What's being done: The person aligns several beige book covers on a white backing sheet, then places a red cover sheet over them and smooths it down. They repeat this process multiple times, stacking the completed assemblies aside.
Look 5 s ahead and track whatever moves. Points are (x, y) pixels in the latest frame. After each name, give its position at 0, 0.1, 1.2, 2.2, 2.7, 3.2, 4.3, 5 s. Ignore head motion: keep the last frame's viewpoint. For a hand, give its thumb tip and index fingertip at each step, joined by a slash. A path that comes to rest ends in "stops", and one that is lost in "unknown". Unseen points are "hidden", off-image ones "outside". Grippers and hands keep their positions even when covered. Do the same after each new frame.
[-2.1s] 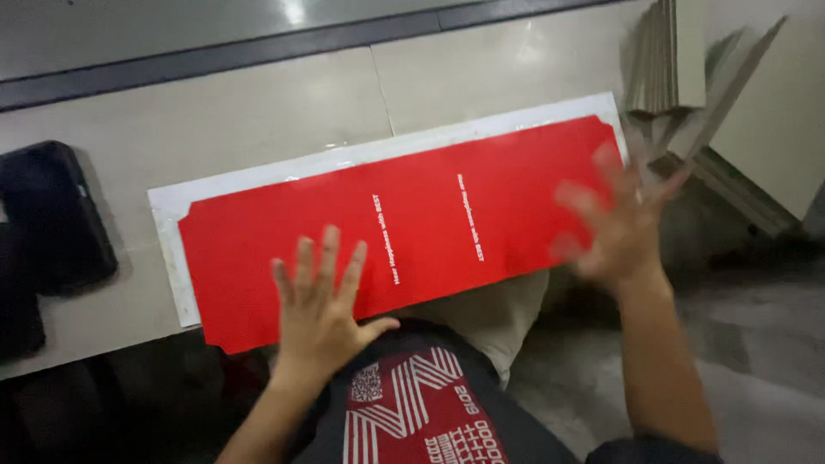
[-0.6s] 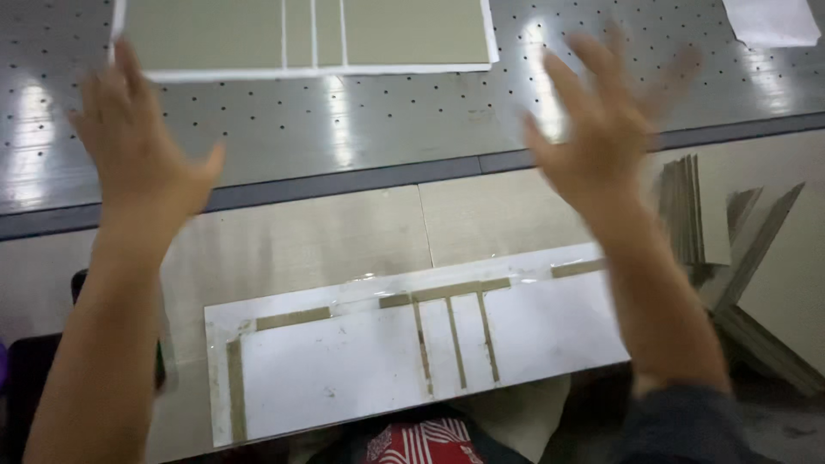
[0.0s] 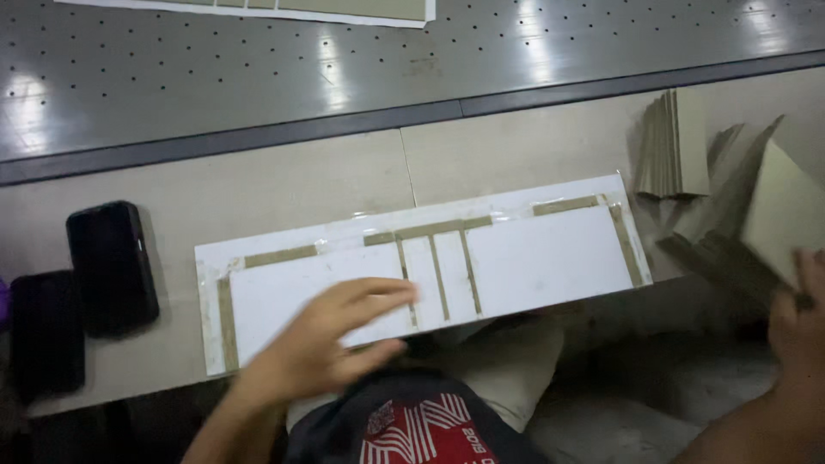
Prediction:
large beige cover board: (793, 213) (773, 219) (567, 286) (553, 269) stops
large beige cover board: hidden hidden hidden (800, 202) (687, 280) (333, 327) (331, 307) (324, 311)
left hand: (402, 347)/(419, 297) (476, 379)/(495, 315) (508, 329)/(510, 303) (473, 286)/(514, 264) (542, 358)/(538, 303) (256, 304)/(251, 280) (311, 316)/(292, 281) (452, 321)/(463, 286)

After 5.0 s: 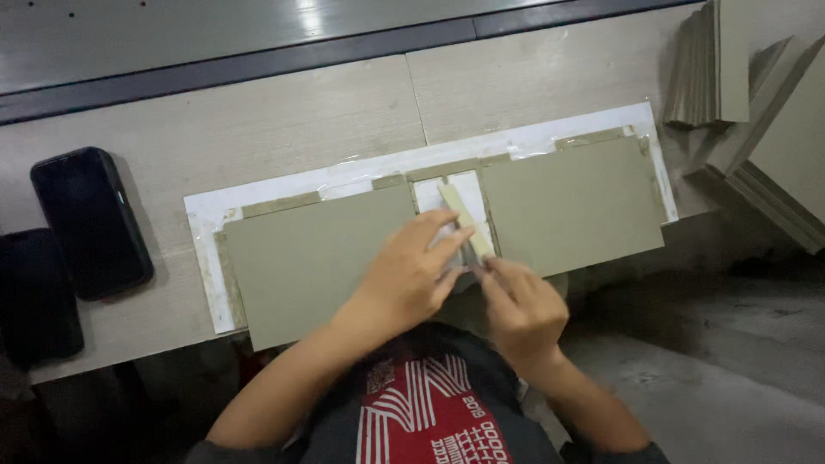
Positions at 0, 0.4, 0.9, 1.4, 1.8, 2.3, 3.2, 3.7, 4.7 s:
narrow beige spine strip: hidden hidden hidden (734, 51) (764, 47) (439, 249) (438, 235) stops
left hand: (459, 269)/(470, 232) (475, 249)/(489, 224) (467, 238)/(474, 211) (450, 229)/(460, 215) (455, 222)/(444, 169) (441, 260)/(444, 233) (441, 248)/(438, 210) (438, 251)/(440, 210) (150, 3)/outside
right hand: (478, 263)/(482, 274) (480, 270)/(472, 266) (476, 274)/(467, 262) (703, 110)/(731, 89) (762, 111)/(755, 118) (444, 300)/(440, 292) (447, 303)/(440, 273) (457, 293)/(441, 275) (442, 309)/(453, 264)

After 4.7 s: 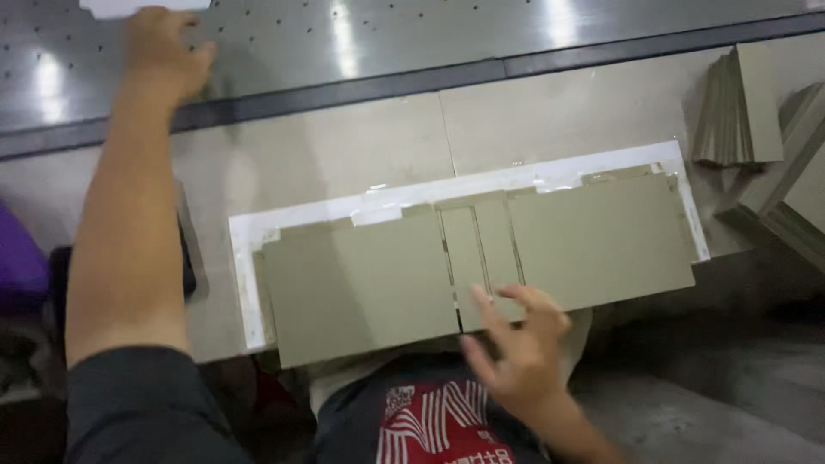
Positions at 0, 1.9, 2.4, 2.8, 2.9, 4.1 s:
red cover sheet with white text: (144, 5) hidden hidden (482, 154) (485, 208) (465, 259)
right hand: (465, 337)/(478, 292) (469, 48)/(486, 28) unknown

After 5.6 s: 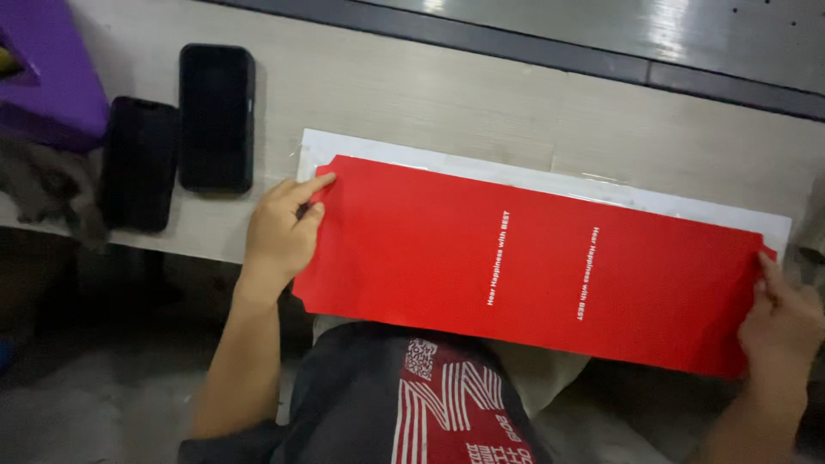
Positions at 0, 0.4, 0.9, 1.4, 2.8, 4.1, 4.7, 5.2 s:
red cover sheet with white text: (539, 266) (534, 268) (532, 269) (532, 271) (614, 266) (614, 266) (614, 266) (550, 266)
left hand: (315, 206)/(331, 175) (317, 214)/(333, 186) (319, 217)/(335, 189) (319, 223)/(335, 193) (396, 189)/(404, 131) (457, 187)/(488, 151) (317, 189)/(313, 166) (360, 308)/(342, 279)
right hand: (766, 291)/(765, 255) (764, 289)/(756, 261) (759, 291)/(753, 262) (756, 290)/(751, 263) (776, 258)/(819, 228) (591, 237)/(644, 201) (744, 288)/(816, 266) (647, 352)/(674, 329)

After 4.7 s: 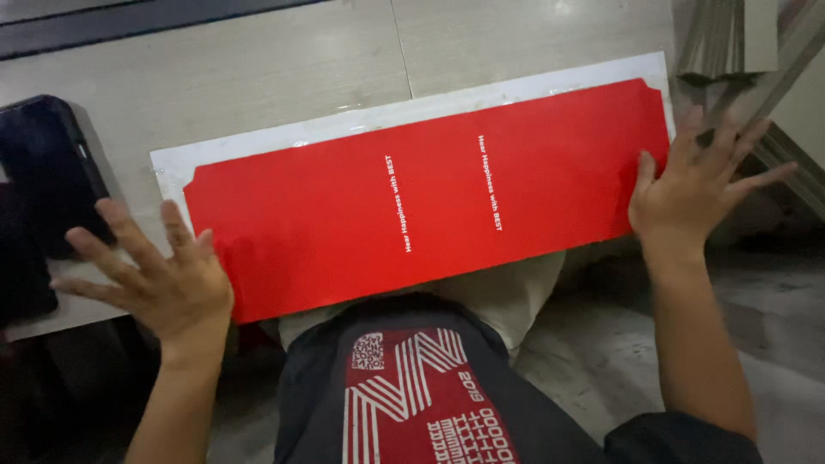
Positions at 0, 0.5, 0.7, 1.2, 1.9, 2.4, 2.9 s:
red cover sheet with white text: (438, 197) (431, 211) (433, 212) (359, 43) outside stops
large beige cover board: hidden hidden hidden hidden hidden outside (577, 144)
left hand: (209, 220)/(161, 206) (294, 317)/(261, 298) (243, 317)/(233, 315) (25, 159)/outside outside (349, 275)/(358, 225) (520, 177)/(523, 133)
right hand: (644, 154)/(696, 107) (584, 249)/(602, 217) (612, 229)/(629, 209) outside (651, 29)/outside (811, 186)/outside (531, 268)/(573, 234)

